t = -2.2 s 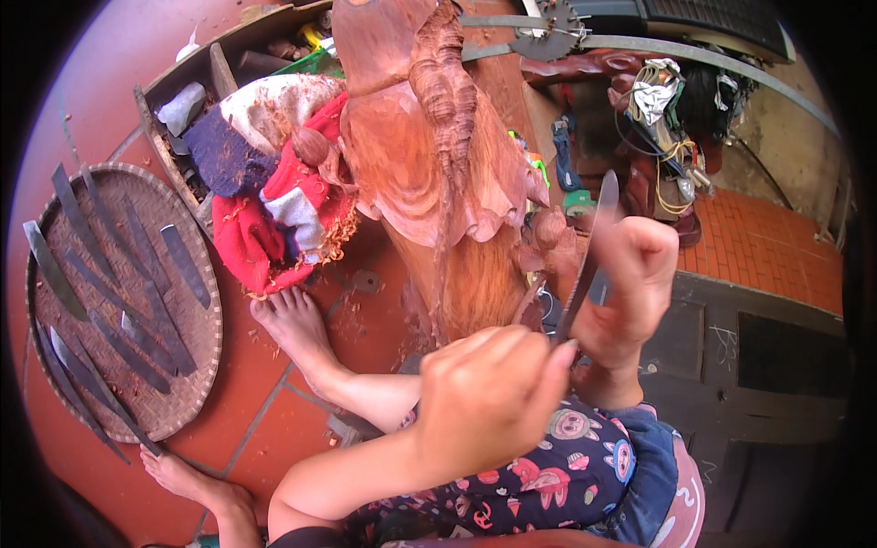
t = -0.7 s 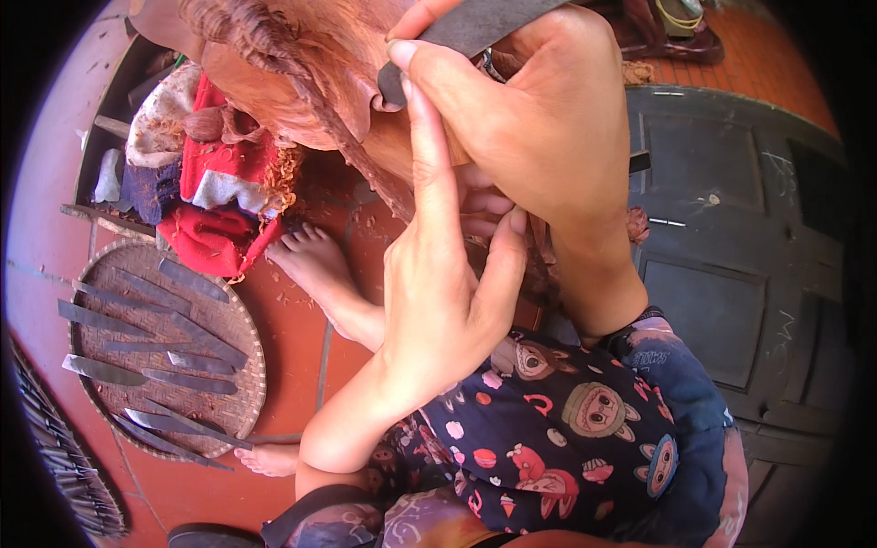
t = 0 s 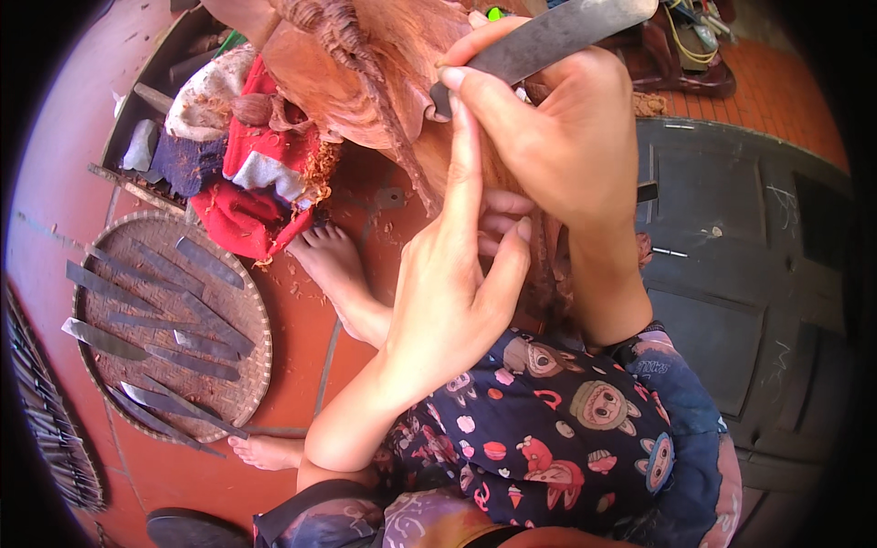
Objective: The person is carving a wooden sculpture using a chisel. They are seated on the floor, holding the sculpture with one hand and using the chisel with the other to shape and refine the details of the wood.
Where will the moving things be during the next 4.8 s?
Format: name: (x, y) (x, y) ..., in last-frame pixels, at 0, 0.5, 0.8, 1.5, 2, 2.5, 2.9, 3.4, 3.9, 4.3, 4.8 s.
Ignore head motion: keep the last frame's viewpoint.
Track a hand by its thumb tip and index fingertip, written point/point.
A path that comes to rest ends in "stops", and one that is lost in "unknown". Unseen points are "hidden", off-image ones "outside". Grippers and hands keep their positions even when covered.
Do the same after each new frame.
flat steel scraper blade with rounded ends: (544, 42) (549, 50) (552, 49) (562, 36) (568, 44) (562, 41) (567, 49) (565, 28) (550, 22) (560, 22) (546, 16)
left hand: (516, 220)/(458, 104) (509, 219)/(447, 99) (513, 218)/(456, 94) (509, 221)/(457, 94) (516, 228)/(460, 100) (510, 226)/(460, 90) (509, 223)/(468, 99) (514, 217)/(469, 89) (521, 219)/(472, 92) (517, 215)/(469, 84) (520, 216)/(468, 85)
right hand: (467, 64)/(460, 53) (470, 68)/(467, 61) (471, 67)/(466, 58) (473, 63)/(470, 56) (481, 66)/(477, 57) (481, 67)/(477, 63) (486, 62)/(483, 54) (482, 59)/(478, 47) (476, 62)/(474, 56) (471, 56)/(468, 43) (482, 54)/(475, 46)

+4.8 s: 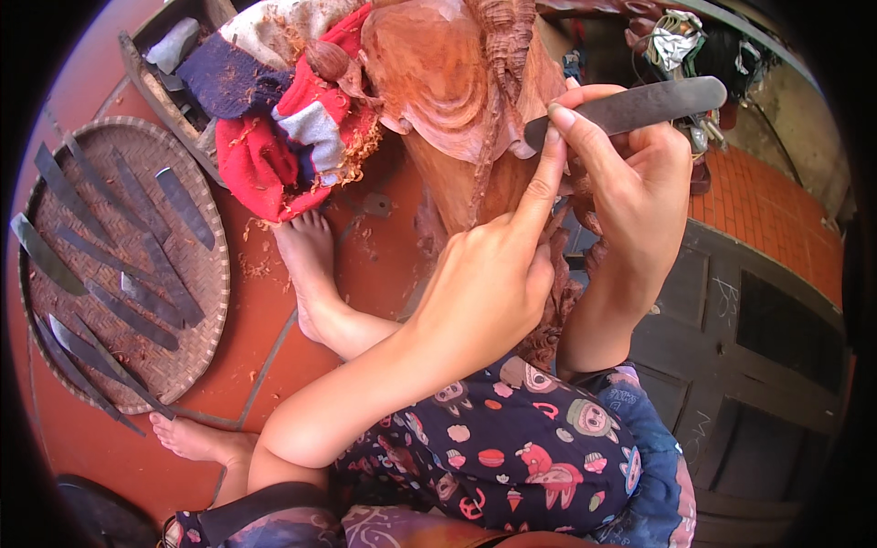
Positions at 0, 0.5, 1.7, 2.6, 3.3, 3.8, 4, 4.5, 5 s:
flat steel scraper blade with rounded ends: (626, 110) (625, 121) (619, 151) (631, 150) (634, 122) (632, 137) (639, 126) (639, 105) (663, 126)
left hand: (534, 256)/(541, 134) (533, 254)/(539, 136) (511, 270)/(519, 146) (527, 265)/(538, 148) (534, 260)/(545, 140) (537, 259)/(540, 140) (537, 259)/(544, 138) (536, 250)/(545, 131) (556, 270)/(560, 143)
right hand: (564, 114)/(560, 105) (561, 114)/(557, 105) (557, 132)/(553, 128) (565, 128)/(560, 119) (568, 118)/(566, 107) (561, 123)/(560, 110) (559, 121)/(558, 111) (573, 110)/(568, 103) (587, 114)/(591, 89)

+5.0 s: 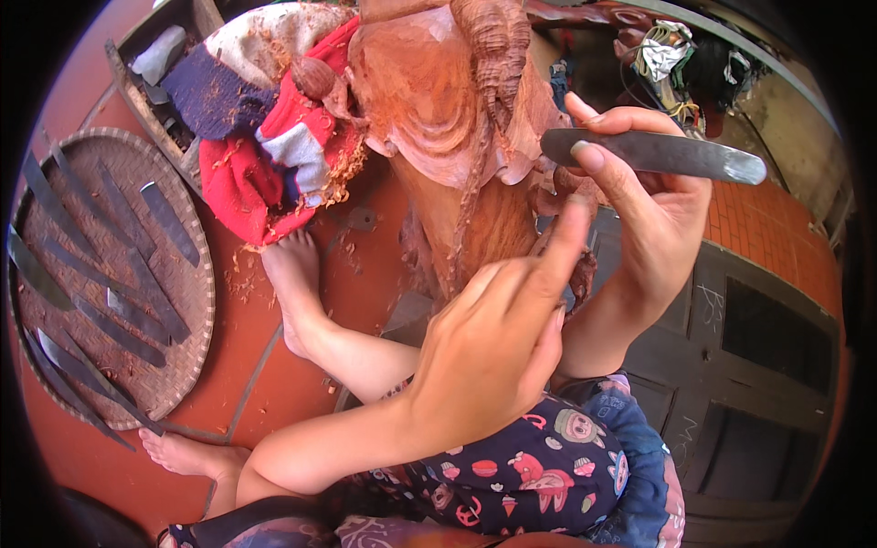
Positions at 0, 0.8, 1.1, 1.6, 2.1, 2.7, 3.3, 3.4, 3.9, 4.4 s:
flat steel scraper blade with rounded ends: (654, 152) (621, 140) (616, 136) (624, 130) (626, 122) (647, 170) (593, 166) (603, 144) stops
left hand: (541, 293)/(548, 169) (545, 271)/(524, 157) (543, 267)/(530, 152) (529, 265)/(520, 151) (536, 270)/(523, 146) (542, 368)/(585, 295) (559, 341)/(611, 224) (564, 330)/(617, 212) (573, 305)/(604, 171) (580, 291)/(601, 156)
right hand: (577, 139)/(583, 113) (537, 137)/(539, 126) (536, 134)/(534, 119) (542, 129)/(543, 114) (541, 131)/(540, 124) (572, 157)/(583, 136) (527, 161)/(532, 156) (534, 153)/(540, 151) (536, 145)/(540, 141) (533, 138)/(536, 127)

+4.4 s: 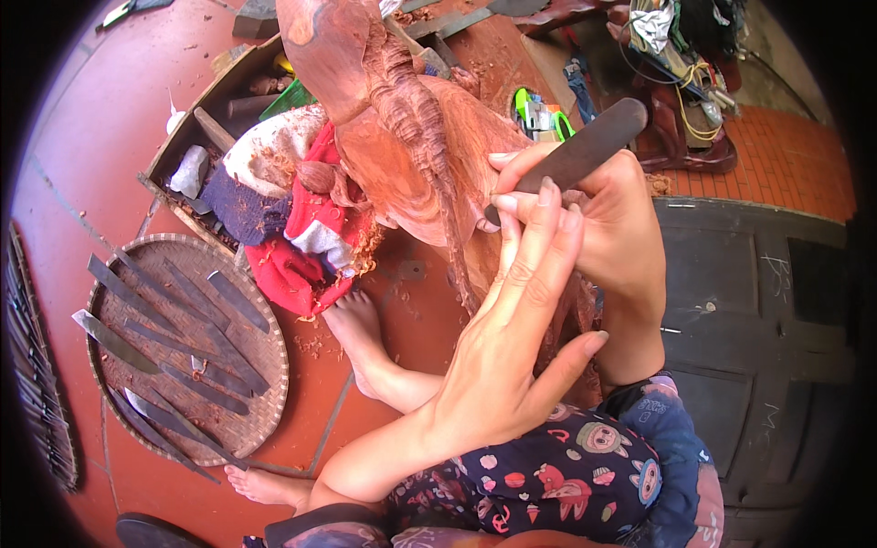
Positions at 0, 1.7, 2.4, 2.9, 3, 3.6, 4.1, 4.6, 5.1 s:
flat steel scraper blade with rounded ends: (571, 159) (572, 239) (590, 208) (594, 179) (592, 196) (586, 199) (597, 155) (589, 153) (591, 186)
left hand: (586, 313)/(564, 182) (523, 335)/(481, 240) (543, 313)/(494, 208) (545, 294)/(491, 194) (547, 295)/(491, 196) (551, 300)/(500, 204) (549, 292)/(511, 198) (561, 289)/(516, 192) (554, 287)/(513, 191)
right hand: (504, 181)/(506, 169) (514, 202)/(508, 210) (506, 202)/(511, 199) (517, 184)/(513, 180) (514, 184)/(510, 181) (506, 187)/(513, 174) (511, 176)/(515, 172) (513, 176)/(520, 167) (514, 187)/(516, 177)

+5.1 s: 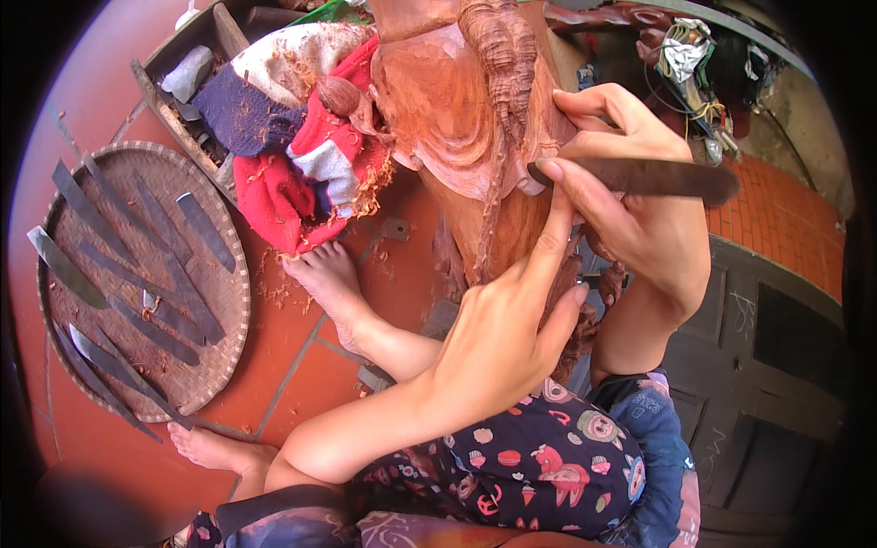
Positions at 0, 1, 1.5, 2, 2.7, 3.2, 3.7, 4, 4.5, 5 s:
flat steel scraper blade with rounded ends: (634, 175) (628, 196) (633, 186) (635, 183) (645, 151) (642, 147) (657, 138) (650, 112) (643, 101) (638, 104)
left hand: (567, 267)/(551, 161) (545, 300)/(531, 197) (543, 295)/(529, 190) (555, 289)/(540, 185) (568, 281)/(550, 169) (559, 269)/(549, 164) (638, 350)/(656, 231) (666, 317)/(669, 171) (655, 306)/(627, 153) (655, 300)/(616, 144)
right hand: (559, 156)/(560, 147) (552, 180)/(556, 171) (556, 170)/(557, 159) (563, 165)/(562, 152) (569, 154)/(569, 140) (561, 147)/(563, 135) (584, 141)/(582, 132) (574, 132)/(578, 131) (561, 142)/(565, 127) (564, 137)/(565, 125)

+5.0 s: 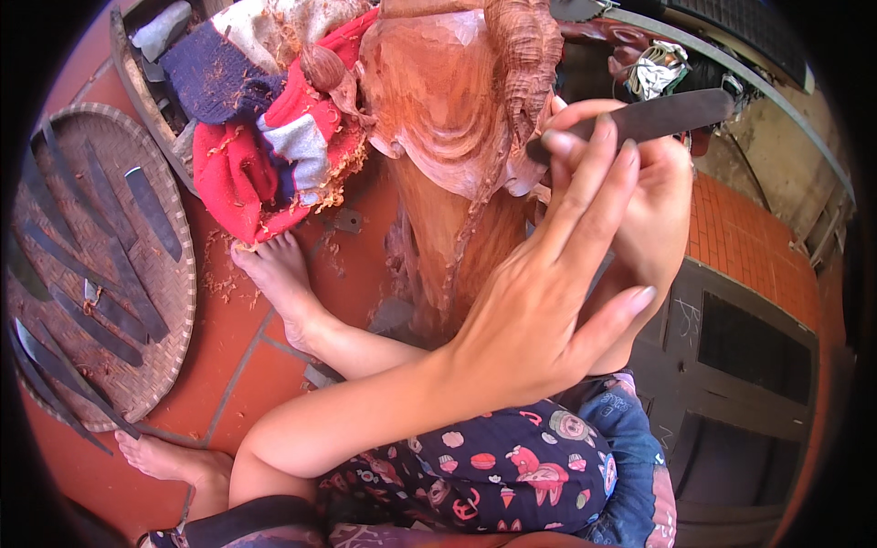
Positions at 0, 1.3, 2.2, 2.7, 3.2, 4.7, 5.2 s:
flat steel scraper blade with rounded ends: (633, 122) (648, 115) (614, 105) (626, 94) (626, 97) (605, 101) (613, 100)
left hand: (630, 307)/(610, 157) (656, 346)/(671, 195) (643, 309)/(672, 179) (649, 301)/(653, 152) (644, 284)/(635, 142) (610, 267)/(624, 151) (606, 260)/(614, 142)
right hand: (554, 142)/(556, 131) (579, 125)/(579, 99) (548, 145)/(553, 131) (563, 130)/(561, 110) (561, 131)/(565, 105) (561, 109)/(550, 101) (569, 109)/(557, 100)

